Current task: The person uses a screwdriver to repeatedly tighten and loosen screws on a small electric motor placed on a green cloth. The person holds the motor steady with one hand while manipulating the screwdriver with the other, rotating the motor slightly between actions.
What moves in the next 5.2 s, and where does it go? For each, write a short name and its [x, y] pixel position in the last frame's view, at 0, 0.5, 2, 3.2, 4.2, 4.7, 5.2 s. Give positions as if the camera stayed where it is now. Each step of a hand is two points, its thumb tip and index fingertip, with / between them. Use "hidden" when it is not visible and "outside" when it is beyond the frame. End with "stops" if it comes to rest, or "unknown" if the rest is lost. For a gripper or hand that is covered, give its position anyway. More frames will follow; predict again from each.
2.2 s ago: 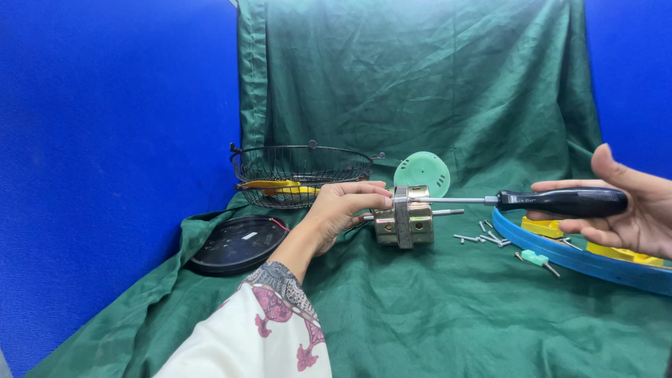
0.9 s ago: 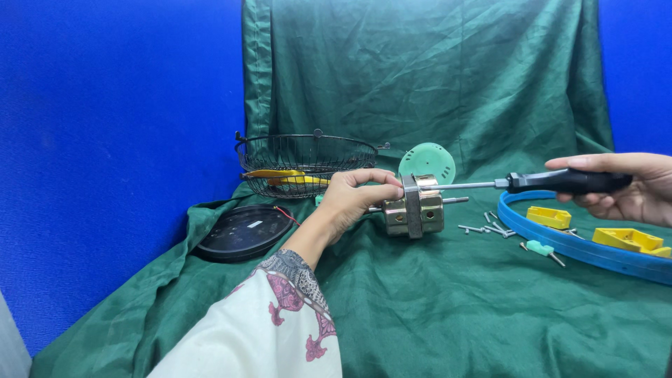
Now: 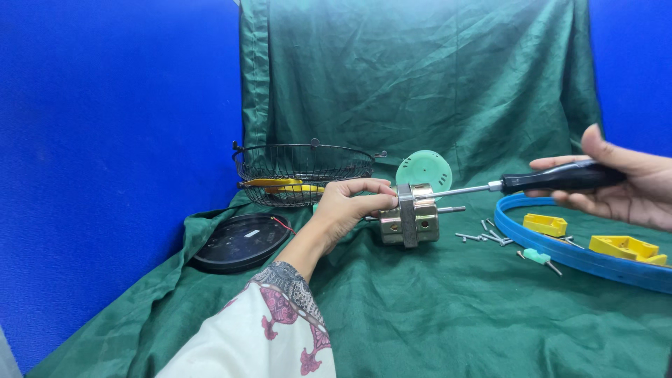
right hand: [571, 144]/[527, 169] [587, 186]/[551, 172] [585, 143]/[534, 178] [569, 163]/[539, 184] [574, 166]/[539, 185] [575, 179]/[538, 175] [567, 172]/[544, 167]

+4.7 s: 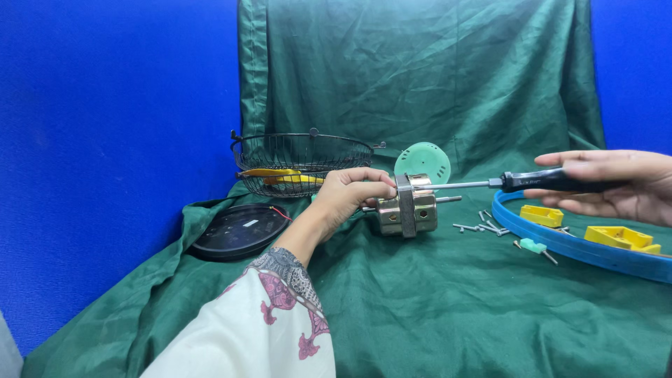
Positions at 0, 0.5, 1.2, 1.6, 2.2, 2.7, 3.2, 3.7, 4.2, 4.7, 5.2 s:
black-handled screwdriver: [523, 181] [521, 174] [513, 168] [516, 172] [520, 177] [522, 166] [524, 180] [522, 176] [520, 180] [519, 170] [516, 167]
right hand: [576, 171]/[539, 167] [568, 165]/[544, 160] [563, 149]/[534, 150] [578, 136]/[539, 160] [582, 139]/[540, 164] [596, 115]/[545, 153] [569, 148]/[535, 165] [579, 144]/[548, 163] [575, 167]/[548, 161] [567, 161]/[543, 149] [573, 136]/[549, 155]

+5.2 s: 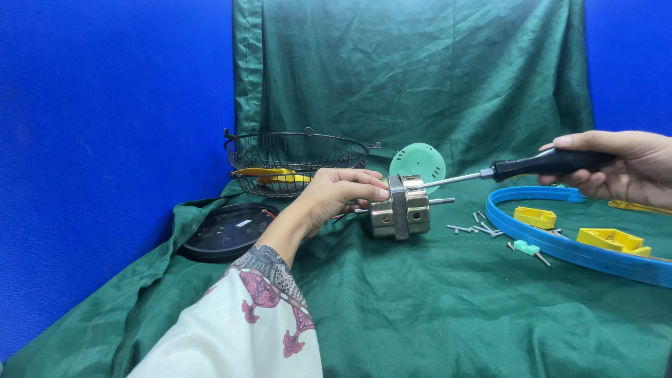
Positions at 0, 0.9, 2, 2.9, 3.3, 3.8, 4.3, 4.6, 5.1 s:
black-handled screwdriver: [511, 168] [503, 165] [507, 161] [481, 196] [483, 197] [480, 196] [479, 187] [473, 191] [461, 184]
small metal electric motor: [399, 208] [394, 208] [395, 204] [385, 203] [385, 202] [383, 203] [381, 201] [380, 201] [372, 199]
left hand: [382, 194]/[385, 186] [376, 192]/[377, 189] [379, 196]/[381, 174] [409, 208]/[362, 172] [411, 207]/[358, 167] [363, 171]/[365, 172] [360, 183]/[362, 183] [358, 180]/[361, 180] [350, 179]/[353, 180]
right hand: [568, 138]/[544, 157] [559, 138]/[541, 146] [540, 153]/[521, 157] [523, 185]/[503, 190] [526, 189]/[506, 195] [536, 181]/[511, 192] [534, 171]/[497, 184] [514, 199]/[496, 181] [513, 160]/[486, 170]

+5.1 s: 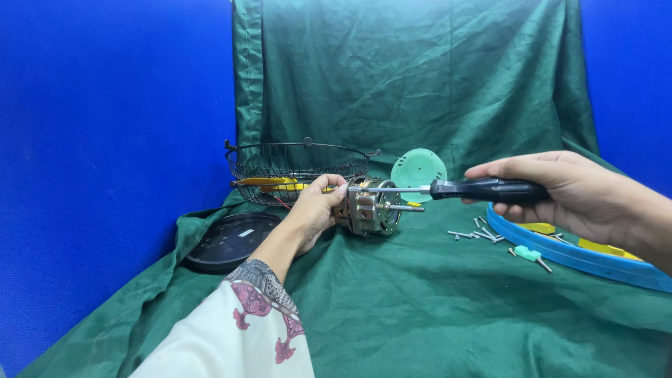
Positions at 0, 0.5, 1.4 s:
black-handled screwdriver: [452, 189] [444, 176] [440, 194]
right hand: [501, 164]/[477, 175] [486, 150]/[462, 165] [480, 220]/[468, 191]

